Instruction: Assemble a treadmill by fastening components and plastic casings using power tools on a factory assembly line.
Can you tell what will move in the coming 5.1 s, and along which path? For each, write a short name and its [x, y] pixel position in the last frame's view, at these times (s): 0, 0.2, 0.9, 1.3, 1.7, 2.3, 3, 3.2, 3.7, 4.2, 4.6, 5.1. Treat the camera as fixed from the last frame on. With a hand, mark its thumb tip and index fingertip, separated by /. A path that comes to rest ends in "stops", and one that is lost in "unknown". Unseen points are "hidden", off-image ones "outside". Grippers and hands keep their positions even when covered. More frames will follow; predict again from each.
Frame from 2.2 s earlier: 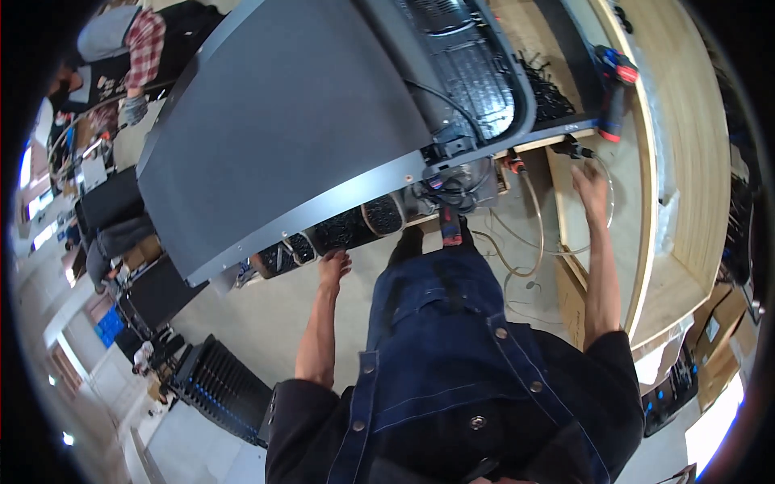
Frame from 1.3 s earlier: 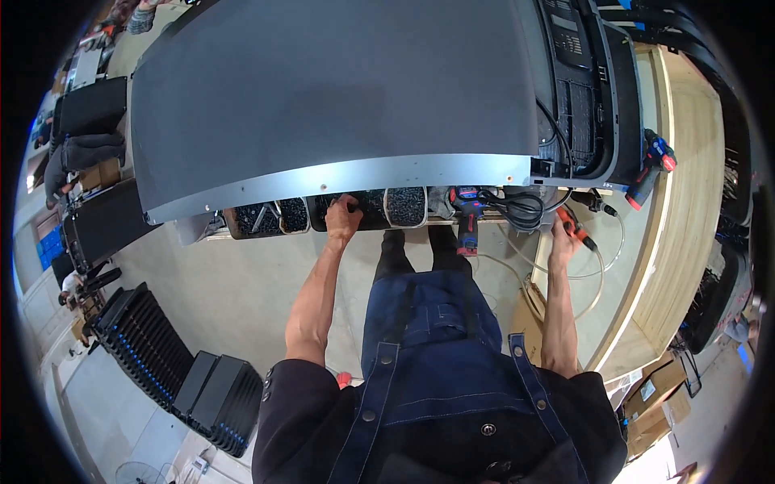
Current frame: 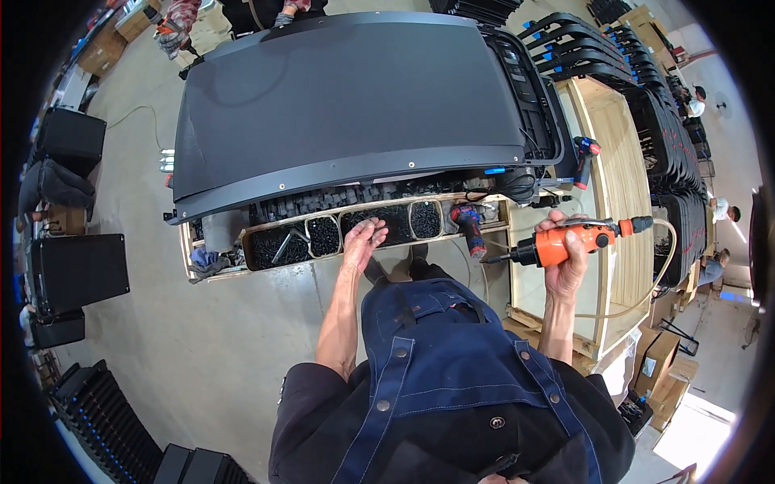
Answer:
orange pneumatic screwdriver: [563, 243] [549, 227] [574, 186] [600, 178] [578, 133] [563, 129] [561, 161] [550, 162] [456, 123] [445, 121] [474, 133] [425, 134]
handful of small black screws: [373, 230] [372, 235] [473, 217] [506, 194] [511, 181] [491, 193] [461, 212] [452, 213] [429, 190] [408, 216] [387, 212] [355, 207]
left hand: [372, 223]/[377, 218] [374, 225]/[376, 221] [467, 206]/[473, 205] [505, 179]/[509, 186] [503, 161]/[514, 170] [490, 198]/[490, 209] [447, 196]/[458, 193] [436, 192]/[448, 194] [414, 172]/[425, 173] [410, 213]/[420, 202] [375, 199]/[385, 198] [338, 195]/[348, 189]
right hand: [570, 234]/[572, 211] [548, 219]/[552, 188] [565, 179]/[566, 164] [591, 170]/[593, 160] [547, 135]/[556, 119] [528, 140]/[536, 124] [549, 157]/[548, 139] [531, 163]/[537, 143] [419, 143]/[427, 113] [412, 143]/[415, 113] [458, 146]/[463, 111] [403, 145]/[416, 114]

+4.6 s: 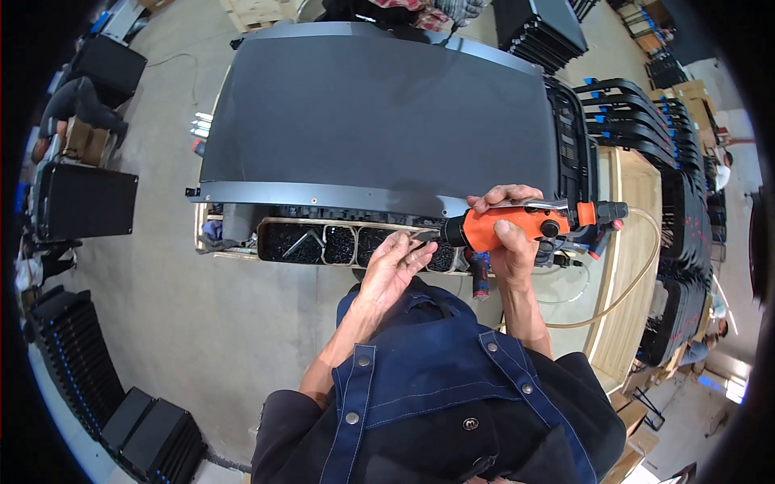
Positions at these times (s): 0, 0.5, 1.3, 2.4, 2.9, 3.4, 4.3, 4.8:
orange pneumatic screwdriver: [518, 225] [476, 214] [326, 188] [377, 190] [313, 178] [191, 181] [369, 229] [549, 300]
handful of small black screws: [409, 252] [380, 239] hidden [299, 248] [265, 229] hidden hidden hidden
left hand: [401, 236]/[411, 237] [367, 223]/[378, 218] [323, 202]/[335, 209] [285, 234]/[308, 232] [249, 214]/[267, 212] [230, 204]/[236, 215] [309, 243]/[318, 244] [363, 250]/[360, 253]
right hand: [498, 229]/[513, 192] [448, 213]/[468, 181] [284, 200]/[280, 171] [342, 197]/[351, 155] [273, 182]/[287, 146] [169, 205]/[157, 187] [337, 222]/[370, 201] [546, 288]/[549, 294]

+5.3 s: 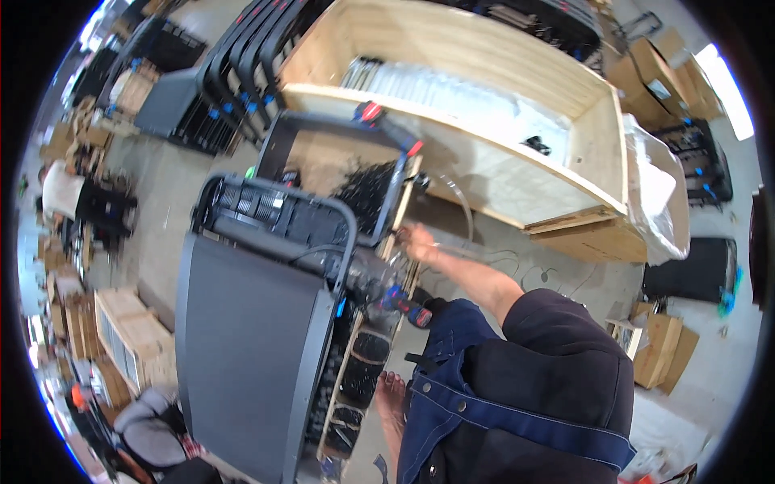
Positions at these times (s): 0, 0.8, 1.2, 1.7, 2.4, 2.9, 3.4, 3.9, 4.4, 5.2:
steel roller with black pulley: hidden [349, 101] [349, 101] [378, 83] [336, 164] [349, 270] [336, 236] [371, 243] [380, 269] [186, 268]
black rubber drive belt: hidden hidden hidden hidden hidden [288, 191] [291, 172] [351, 198] [349, 231] [199, 191]
left hand: [379, 375]/[386, 370] [327, 85]/[326, 87] [339, 101]/[339, 102] [342, 99]/[340, 103] [251, 136]/[273, 118] [335, 269]/[350, 267] [318, 228]/[327, 226] [352, 220]/[338, 221] [342, 248]/[330, 248] [188, 272]/[183, 277]
right hand: [401, 240]/[400, 230] [404, 98]/[398, 105] [344, 128]/[350, 134] [369, 98]/[376, 101] [434, 197]/[415, 192] [284, 179]/[288, 171] [292, 166]/[296, 167] [330, 196]/[333, 205] [358, 234]/[360, 214] [177, 200]/[192, 193]

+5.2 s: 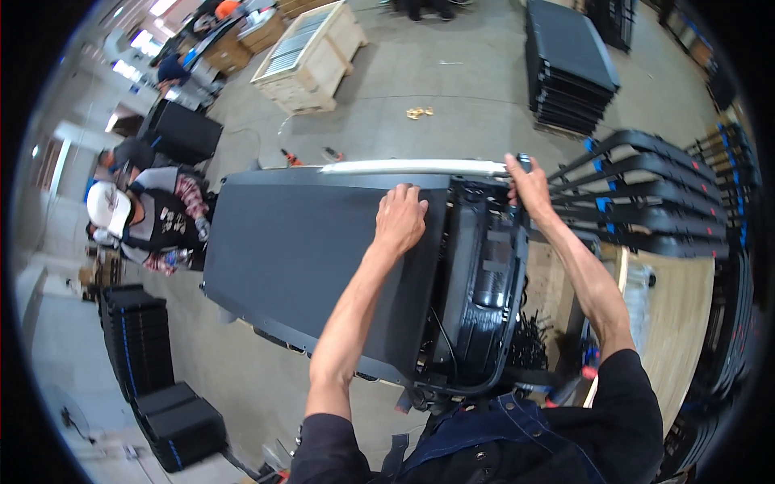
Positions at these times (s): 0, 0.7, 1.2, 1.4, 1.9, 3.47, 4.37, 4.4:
steel roller with black pulley: [424, 167] [398, 174] hidden hidden hidden hidden hidden hidden
long black bolt: hidden hidden hidden hidden hidden [547, 354] [453, 383] [454, 382]
left hand: [420, 197]/[413, 188] [393, 237]/[379, 227] [392, 376]/[388, 374] [396, 371]/[392, 370] [431, 395]/[426, 394] [423, 372]/[423, 366] [427, 363]/[436, 361] [428, 365]/[437, 361]
right hand: [506, 157]/[515, 162] [383, 161]/[404, 158] [408, 165]/[429, 167] [418, 164]/[442, 167] [477, 183]/[488, 189] [549, 346]/[539, 346] [459, 379]/[459, 377] [459, 380]/[459, 376]

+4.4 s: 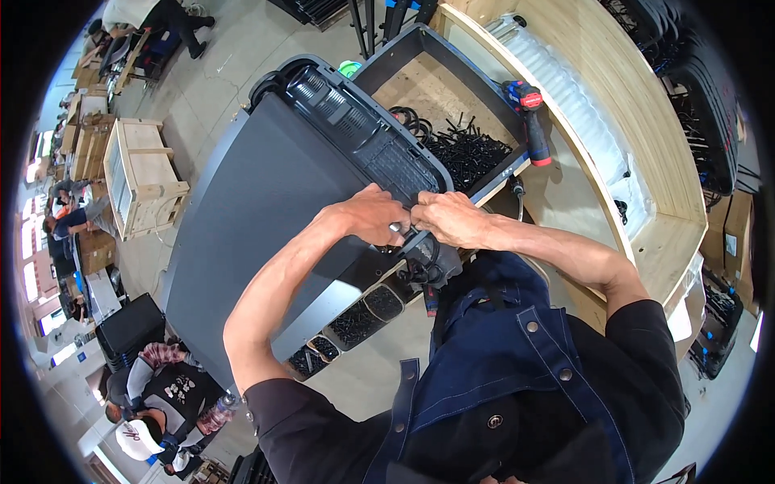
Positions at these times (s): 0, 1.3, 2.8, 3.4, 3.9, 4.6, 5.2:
blue and red cordless drill with long bit: [528, 113] [529, 193] [498, 159] [528, 100] stops
left hand: [394, 244]/[399, 234] [394, 247]/[393, 242] [305, 246]/[280, 237] [304, 286]/[282, 283] [317, 297]/[293, 285] [243, 344]/[228, 336] [253, 345]/[237, 336]
right hand: [431, 225]/[428, 222] [528, 220]/[519, 203] [509, 188]/[496, 179] [520, 118]/[521, 105] [536, 144]/[545, 122] [348, 280]/[347, 278] [358, 265]/[356, 265]

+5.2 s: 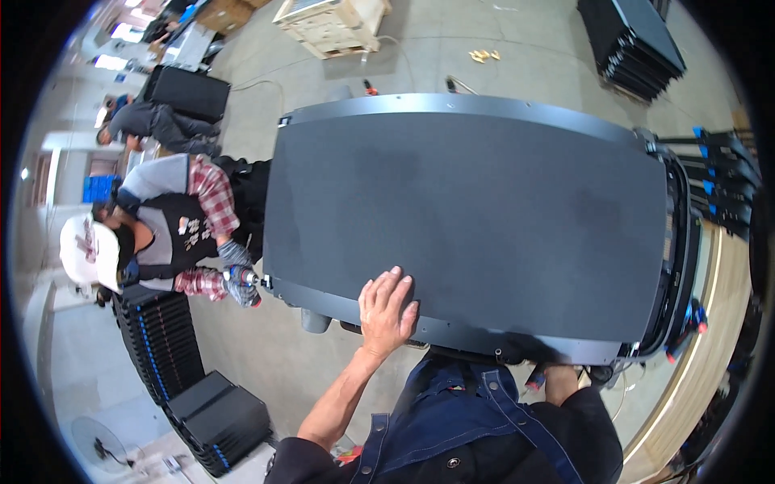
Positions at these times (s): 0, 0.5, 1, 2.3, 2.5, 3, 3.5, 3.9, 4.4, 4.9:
black treadmill deck: [472, 224] [472, 224] [492, 228] [535, 249] [541, 246] [526, 251] stops
blue and red cordless drill with short bit: [536, 376] hidden hidden hidden hidden [549, 382] [556, 346] [564, 393] [567, 391] [577, 385]
left hand: [413, 304]/[407, 279] [432, 336]/[421, 298] [392, 358]/[411, 355] [475, 122]/[454, 123] [465, 170]/[462, 147] [406, 303]/[399, 278] [500, 377]/[499, 371] [507, 352]/[507, 344] [510, 352]/[509, 344] [505, 344]/[507, 338]
right hand: [550, 320]/[546, 316] [537, 310]/[532, 306] [547, 341]/[540, 335] [529, 343]/[523, 340] [525, 362]/[522, 360] [545, 399]/[559, 380] [540, 352]/[571, 350] [565, 419]/[569, 391] [563, 411]/[568, 401] [568, 407]/[573, 392]

